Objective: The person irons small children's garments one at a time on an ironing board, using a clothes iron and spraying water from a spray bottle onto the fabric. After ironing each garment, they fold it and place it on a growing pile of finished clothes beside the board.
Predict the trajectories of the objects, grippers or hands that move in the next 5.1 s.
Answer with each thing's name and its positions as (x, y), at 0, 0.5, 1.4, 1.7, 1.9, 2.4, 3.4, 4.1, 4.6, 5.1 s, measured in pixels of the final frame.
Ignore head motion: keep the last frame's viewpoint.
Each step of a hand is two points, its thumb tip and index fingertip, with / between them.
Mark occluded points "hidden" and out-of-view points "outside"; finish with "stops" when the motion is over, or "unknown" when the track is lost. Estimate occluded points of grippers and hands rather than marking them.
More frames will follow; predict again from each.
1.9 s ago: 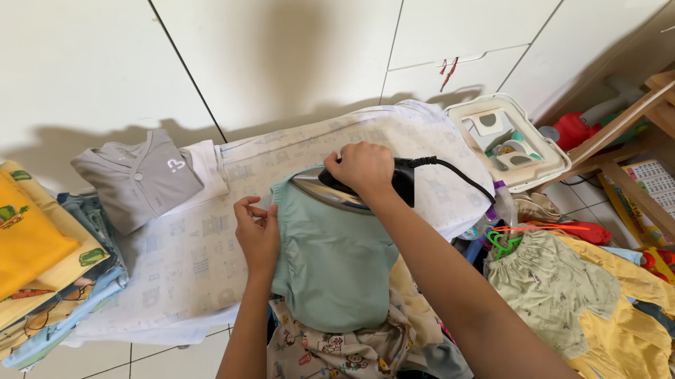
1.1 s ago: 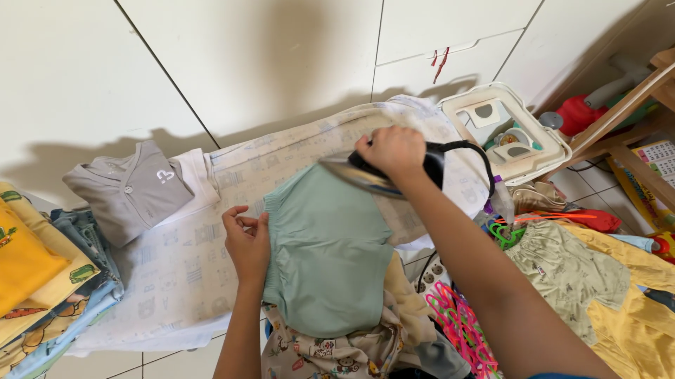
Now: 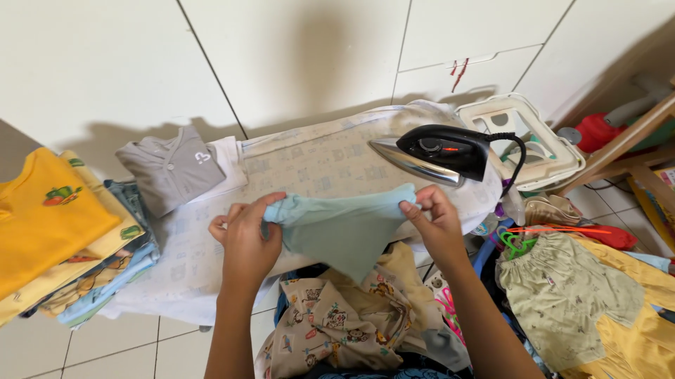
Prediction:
light blue shorts: (343, 226) (326, 255) (340, 238) (224, 200) (50, 136) (10, 198) (110, 209) stops
animal-print shirt with orange collar: (332, 321) (332, 321) (332, 321) (332, 321) (332, 321) (332, 321) (390, 259) (335, 229) (331, 243) (321, 233)
left hand: (273, 225)/(285, 197) (255, 242)/(267, 222) (293, 272)/(318, 236) (192, 205)/(213, 180) (37, 178)/(22, 139) (45, 221)/(15, 211) (360, 291)/(368, 272) (237, 262)/(219, 229) (158, 207)/(97, 167) (328, 202)/(330, 182)
right hand: (405, 206)/(414, 205) (424, 152)/(419, 157) (361, 142)/(368, 134) (366, 160)/(373, 150) (367, 172)/(373, 161) (368, 206)/(371, 195) (498, 192)/(505, 184) (477, 129)/(489, 96) (562, 148)/(612, 109) (515, 175)/(551, 161)

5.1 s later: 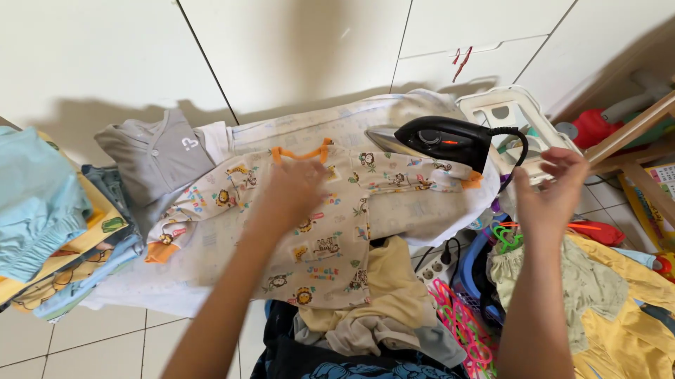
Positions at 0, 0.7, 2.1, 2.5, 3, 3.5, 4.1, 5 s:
animal-print shirt with orange collar: (314, 226) (304, 216) stops
clear spray bottle with purple nozzle: (498, 209) (498, 209) (498, 209) (503, 202) (534, 239) (507, 302) (405, 353) (509, 212)
bunch of pale yellow and grey clothes: (380, 307) (380, 307) (380, 307) (382, 301) (371, 273) (370, 311) stops
left hand: (323, 193)/(325, 172) (360, 258)/(351, 213) (318, 240)/(318, 224) (376, 328)/(387, 286) (330, 260)/(341, 257) (330, 282)/(342, 280) (310, 354)/(326, 340) (345, 225)/(345, 222)
right hand: (516, 171)/(554, 157) (485, 136)/(495, 118) (507, 229)/(537, 215) (483, 205)/(495, 212) (552, 225)/(597, 215) (517, 246)/(505, 223) (389, 306)/(382, 296) (510, 193)/(526, 193)

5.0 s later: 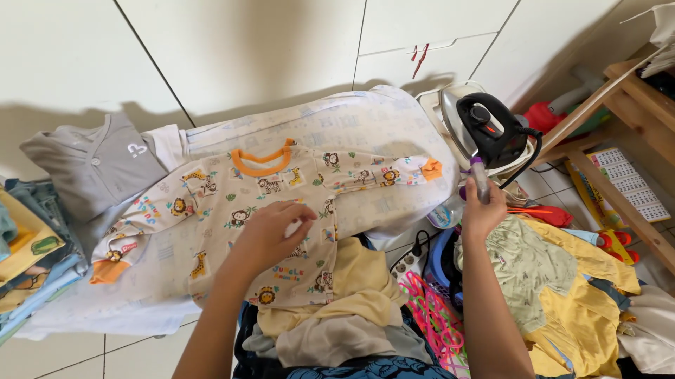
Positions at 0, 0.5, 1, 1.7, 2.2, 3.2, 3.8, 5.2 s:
black clothes iron: (485, 128) (485, 128) (485, 128) (485, 128) (485, 128) (393, 157) (356, 179) (400, 163)
clear spray bottle with purple nozzle: (464, 198) (457, 197) (446, 196) stops
left hand: (310, 224)/(310, 221) (325, 174)/(332, 162) (338, 177)/(335, 157) (350, 185)/(344, 158) (354, 189)/(342, 151) (255, 169)/(252, 164) (232, 179)/(230, 170) (221, 195)/(221, 185)
right hand: (468, 181)/(481, 180) (437, 176)/(446, 174) (446, 173)/(451, 169) (447, 158)/(472, 133) (448, 170)/(469, 133) (379, 154)/(398, 136) (325, 182)/(351, 165) (369, 158)/(393, 143)

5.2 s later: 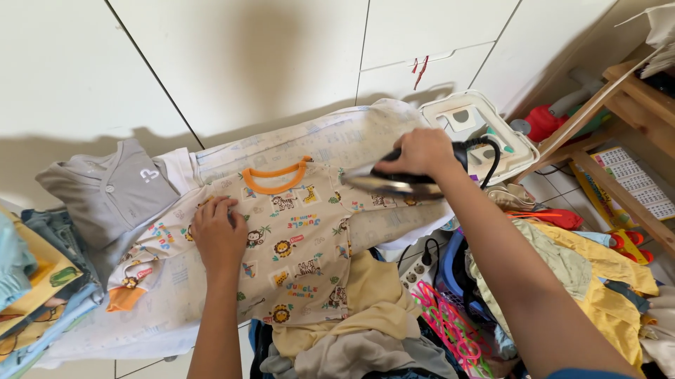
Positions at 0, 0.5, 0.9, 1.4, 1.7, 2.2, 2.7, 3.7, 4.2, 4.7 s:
black clothes iron: (409, 177) (327, 208) (307, 221) (281, 207) (267, 196) (290, 232) (375, 177) (393, 135) (400, 140) (400, 140)
animal-print shirt with orange collar: (287, 244) (287, 244) (287, 244) (287, 244) (287, 244) (287, 244) (287, 244) (283, 251) (284, 265) (241, 265)
left hand: (234, 213)/(234, 204) (213, 225)/(215, 203) (202, 233)/(179, 222) (179, 229)/(177, 222) (188, 231)/(186, 225) (180, 233)/(181, 228) (192, 234)/(195, 230) (250, 199)/(238, 193) (220, 234)/(241, 256) (148, 311)/(154, 233)
right hand: (378, 172)/(401, 156) (291, 211)/(317, 191) (277, 233)/(303, 206) (238, 206)/(272, 193) (227, 185)/(258, 179) (261, 241)/(286, 218) (351, 182)/(369, 160) (365, 122)/(387, 109) (319, 321)/(323, 309) (281, 315)/(277, 268)

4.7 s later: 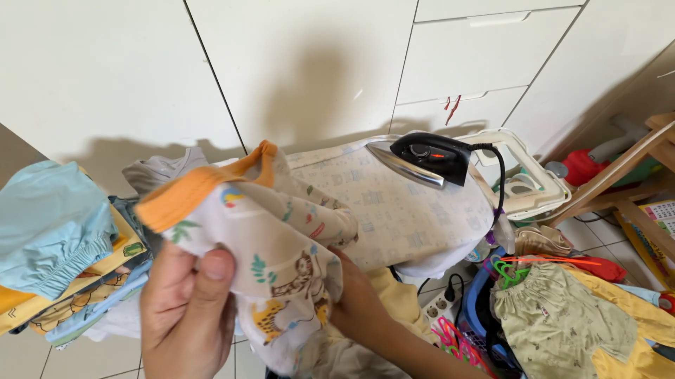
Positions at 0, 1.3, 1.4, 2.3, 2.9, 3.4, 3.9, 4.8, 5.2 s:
black clothes iron: (424, 159) (424, 159) (424, 159) (405, 207) (363, 234) (389, 227) (361, 186) (381, 174) (379, 219)
animal-print shirt with orange collar: (276, 253) (339, 214) (337, 211) (331, 213) stops
left hand: (219, 258)/(223, 206) (275, 270)/(258, 257) (276, 277)/(251, 254) (283, 305)/(293, 296) (254, 304)/(265, 307) (261, 308)/(269, 302) (272, 226)/(258, 211) (256, 205)/(258, 197) (254, 200)/(254, 194)
right hand: (307, 301)/(306, 259) (422, 252)/(407, 240) (422, 230)/(413, 217) (383, 203)/(402, 188) (336, 243)/(360, 226) (361, 233)/(388, 216) (331, 180)/(358, 171) (351, 157)/(381, 158) (348, 224)/(373, 209)

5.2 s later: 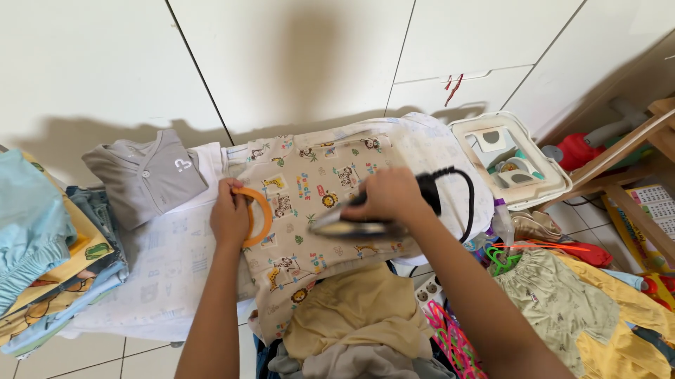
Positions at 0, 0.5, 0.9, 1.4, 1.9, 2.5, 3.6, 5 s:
black clothes iron: (378, 214) (378, 177) (385, 188) (385, 199) (344, 247) (397, 174) (468, 192) (468, 192)
animal-print shirt with orange collar: (322, 205) (324, 205) (321, 207) (319, 206) (325, 204) (326, 203) (332, 206) (342, 210)
left hand: (239, 191)/(239, 184) (230, 190)/(239, 187) (242, 186)/(238, 187) (240, 186)/(235, 186) (240, 186)/(235, 186) (249, 188)/(227, 181) (292, 259)/(291, 251) (283, 209)/(238, 176)
right hand: (344, 220)/(371, 202) (346, 166)/(374, 158) (351, 186)/(378, 169) (351, 189)/(381, 183) (304, 242)/(337, 232) (366, 152)/(400, 159) (405, 234)/(426, 236) (406, 183)/(410, 165)

